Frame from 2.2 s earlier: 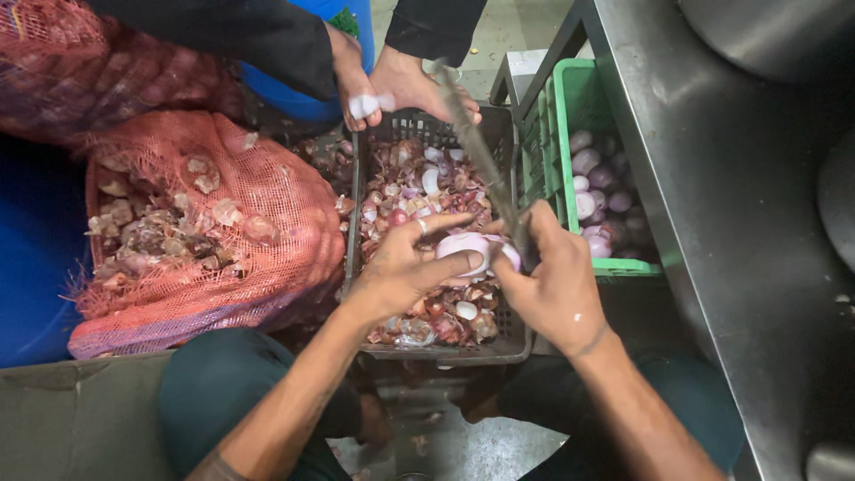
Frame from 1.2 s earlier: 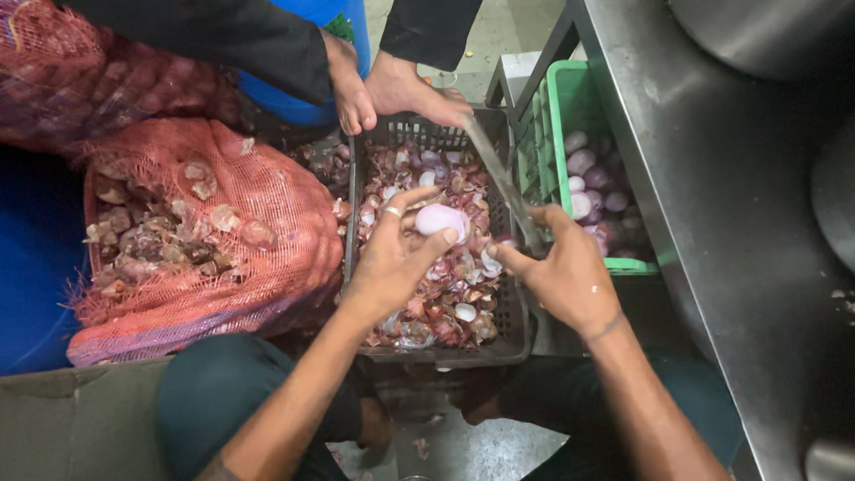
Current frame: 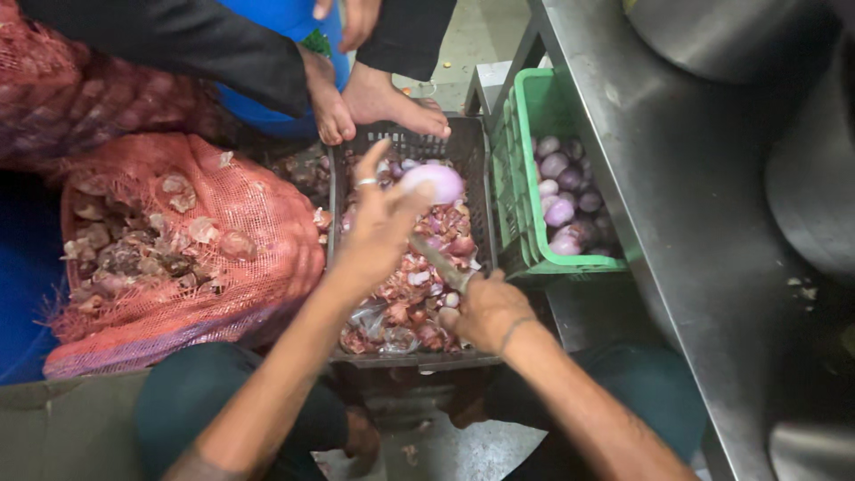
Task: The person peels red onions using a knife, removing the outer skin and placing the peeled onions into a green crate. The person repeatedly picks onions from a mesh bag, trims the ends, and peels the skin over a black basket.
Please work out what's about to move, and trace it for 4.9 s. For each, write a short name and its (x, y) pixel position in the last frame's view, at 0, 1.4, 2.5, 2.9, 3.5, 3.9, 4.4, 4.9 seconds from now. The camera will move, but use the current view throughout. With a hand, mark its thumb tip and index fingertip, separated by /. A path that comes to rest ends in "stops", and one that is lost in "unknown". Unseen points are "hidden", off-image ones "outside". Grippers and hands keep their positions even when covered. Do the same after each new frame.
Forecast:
long steel knife: (442, 265) (390, 321) (435, 189) (430, 179) (435, 194) (414, 193) (426, 191) (429, 193)
left hand: (425, 197)/(392, 148) (134, 267)/(101, 273) (421, 285)/(410, 230) (392, 288)/(407, 230) (408, 290)/(411, 238) (414, 291)/(413, 241) (406, 285)/(393, 222) (408, 279)/(402, 228)
right hand: (443, 320)/(474, 292) (409, 367)/(443, 336) (435, 255)/(441, 253) (441, 258)/(441, 237) (441, 249)/(458, 229) (426, 263)/(430, 253) (432, 272)/(431, 244) (459, 252)/(457, 262)

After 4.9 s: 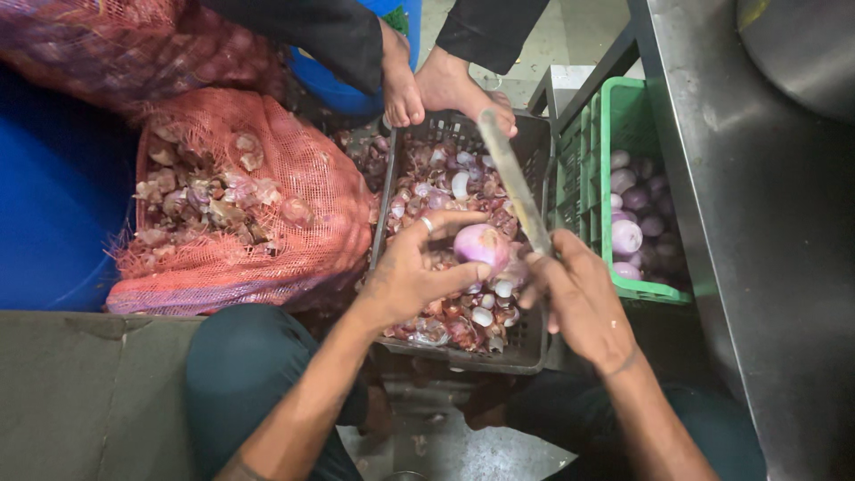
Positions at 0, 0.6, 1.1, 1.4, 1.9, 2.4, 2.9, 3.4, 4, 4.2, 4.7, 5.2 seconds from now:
long steel knife: (516, 187) (482, 199) (478, 197) (477, 194) (470, 202) (454, 195) (532, 170) (514, 186) (491, 189) (490, 184) (479, 179) (476, 169)
round red onion: (481, 249) (491, 259) (493, 264) (491, 265) (487, 262) (483, 246) (457, 217) (475, 236) (494, 254) (494, 248) (492, 236) (493, 227)
left hand: (482, 273)/(480, 218) (479, 285)/(492, 223) (482, 295)/(494, 233) (481, 295)/(495, 231) (481, 284)/(496, 238) (487, 273)/(485, 221) (435, 211)/(460, 207) (461, 244)/(475, 202) (480, 275)/(500, 219) (483, 270)/(499, 212) (480, 264)/(486, 206) (478, 248)/(475, 205)
right hand: (536, 255)/(529, 264) (494, 298)/(548, 282) (494, 295)/(539, 277) (492, 294)/(531, 271) (491, 287)/(510, 277) (496, 258)/(501, 287) (515, 241)/(548, 250) (523, 249)/(545, 230) (490, 288)/(542, 268) (492, 280)/(532, 279) (497, 267)/(518, 276) (504, 241)/(499, 255)

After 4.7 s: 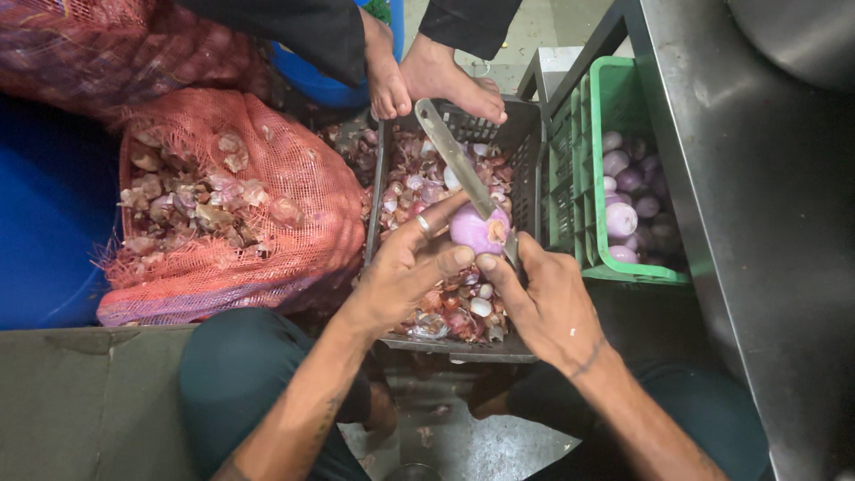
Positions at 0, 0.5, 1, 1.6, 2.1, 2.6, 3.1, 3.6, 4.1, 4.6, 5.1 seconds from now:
long steel knife: (464, 171) (459, 161) (521, 226) (434, 318) (427, 326) (433, 323) (435, 323) (440, 330) stops
round red onion: (478, 228) (479, 219) (434, 196) hidden hidden hidden hidden hidden hidden hidden hidden
left hand: (466, 258)/(472, 198) (465, 241)/(461, 197) (430, 196)/(430, 181) (391, 169)/(400, 154) (180, 190)/(160, 188) (197, 195)/(184, 174) (196, 175)/(189, 191) (191, 158)/(164, 138) (285, 186)/(292, 175) (221, 176)/(165, 173) (179, 136)/(177, 160)
right hand: (485, 259)/(508, 268) (490, 233)/(487, 247) (499, 265)/(546, 259) (456, 366)/(477, 323) (449, 355)/(480, 328) (455, 353)/(485, 323) (456, 354)/(485, 324) (460, 357)/(490, 333) (460, 357)/(483, 327) (459, 356)/(481, 328) (457, 350)/(486, 327)

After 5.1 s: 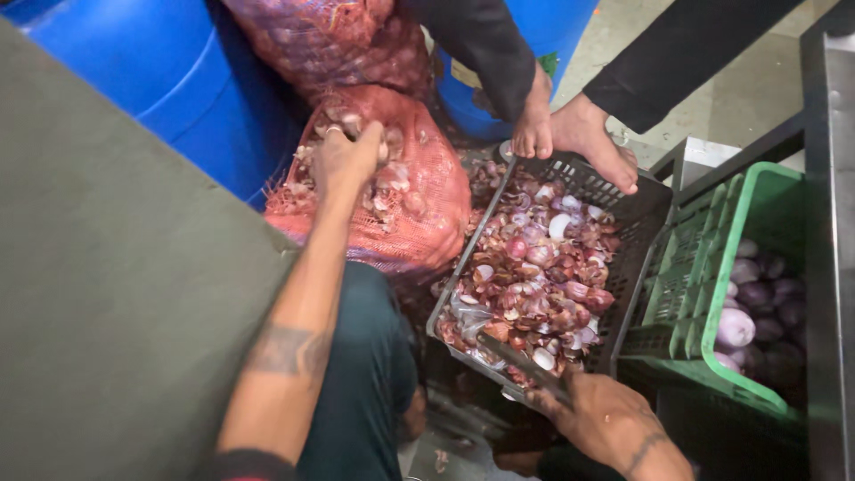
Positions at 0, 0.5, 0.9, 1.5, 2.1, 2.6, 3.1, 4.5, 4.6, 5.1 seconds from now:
long steel knife: (525, 367) (656, 236) (678, 234) (649, 235) (635, 244) (675, 233) (707, 230) (646, 261) (622, 260) (661, 247)
rotten brown onion: hidden (577, 268) (594, 299) (600, 296) (592, 292) (563, 193) hidden hidden hidden hidden
small tan-skinned red onion: hidden hidden hidden hidden hidden hidden hidden (410, 144) (470, 188) (609, 316)
left hand: (378, 128)/(363, 145) (561, 266)/(565, 221) (573, 295)/(594, 250) (584, 334)/(601, 240) (581, 332)/(602, 251) (582, 230)/(532, 175) (526, 322)/(496, 268) (397, 125)/(416, 143) (455, 157)/(483, 164) (604, 309)/(619, 292)
right hand: (537, 395)/(569, 386) (612, 315)/(619, 313) (625, 319)/(628, 318) (627, 332)/(625, 291) (602, 333)/(616, 294) (660, 313)/(678, 301) (688, 318)/(698, 313) (652, 334)/(665, 327) (627, 330)/(642, 324) (628, 332)/(636, 324)

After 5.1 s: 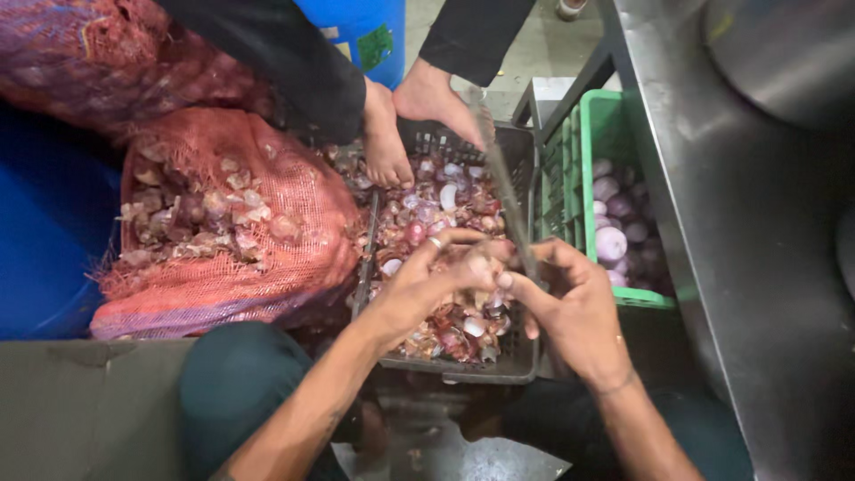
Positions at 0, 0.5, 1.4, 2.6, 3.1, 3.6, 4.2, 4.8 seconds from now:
long steel knife: (504, 187) (488, 185) (516, 187) (466, 208) (461, 220) (443, 222) (482, 194) (480, 198)
small tan-skinned red onion: (482, 267) (477, 265) (468, 277) (476, 277) (474, 275) (470, 271) (440, 246) (481, 276)
left hand: (473, 264)/(486, 241) (476, 291)/(475, 232) (498, 308)/(478, 261) (474, 314)/(488, 254) (473, 307)/(487, 250) (468, 305)/(480, 244) (450, 261)/(440, 228) (465, 300)/(487, 247)
right hand: (500, 277)/(506, 266) (494, 275)/(501, 258) (500, 265)/(506, 269) (472, 312)/(509, 280) (482, 308)/(492, 291) (474, 306)/(470, 292) (531, 257)/(537, 282) (486, 289)/(483, 264)

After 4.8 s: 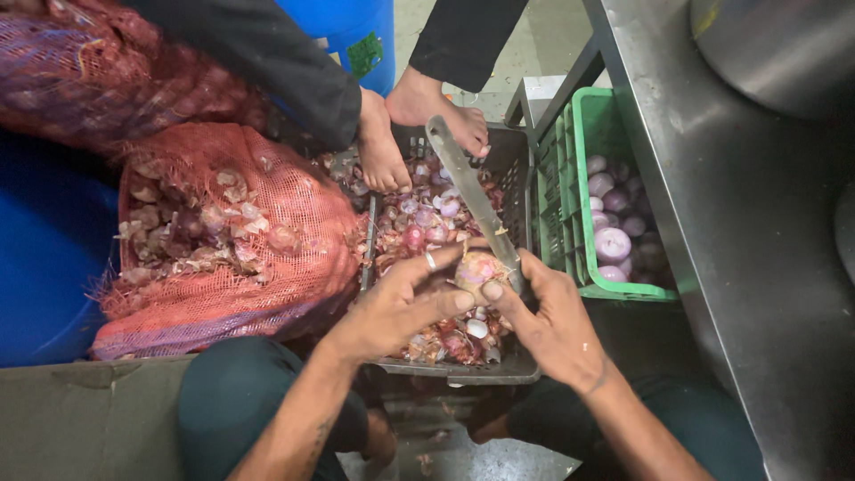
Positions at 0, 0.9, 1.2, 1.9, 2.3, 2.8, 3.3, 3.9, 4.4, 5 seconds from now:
long steel knife: (474, 198) (478, 182) (465, 178) (481, 174) (492, 184) (457, 216) (467, 192) (465, 202) (473, 203) (547, 206)
small tan-skinned red onion: (480, 274) (482, 265) (479, 253) (447, 237) (477, 257) (469, 258) (463, 249) (441, 248) (472, 269) (477, 259)
left hand: (465, 299)/(484, 246) (467, 291)/(479, 239) (484, 286)/(470, 223) (421, 234)/(426, 222) (445, 249)/(457, 242) (471, 288)/(473, 231) (465, 267)/(467, 229) (467, 274)/(423, 233) (465, 289)/(464, 247) (446, 260)/(464, 230)
right hand: (485, 286)/(481, 262) (494, 268)/(478, 274) (504, 260)/(493, 298) (525, 238)/(539, 276) (486, 280)/(509, 267) (493, 285)/(525, 275) (482, 266)/(498, 265) (502, 267)/(502, 302) (492, 290)/(493, 271) (508, 273)/(510, 257)

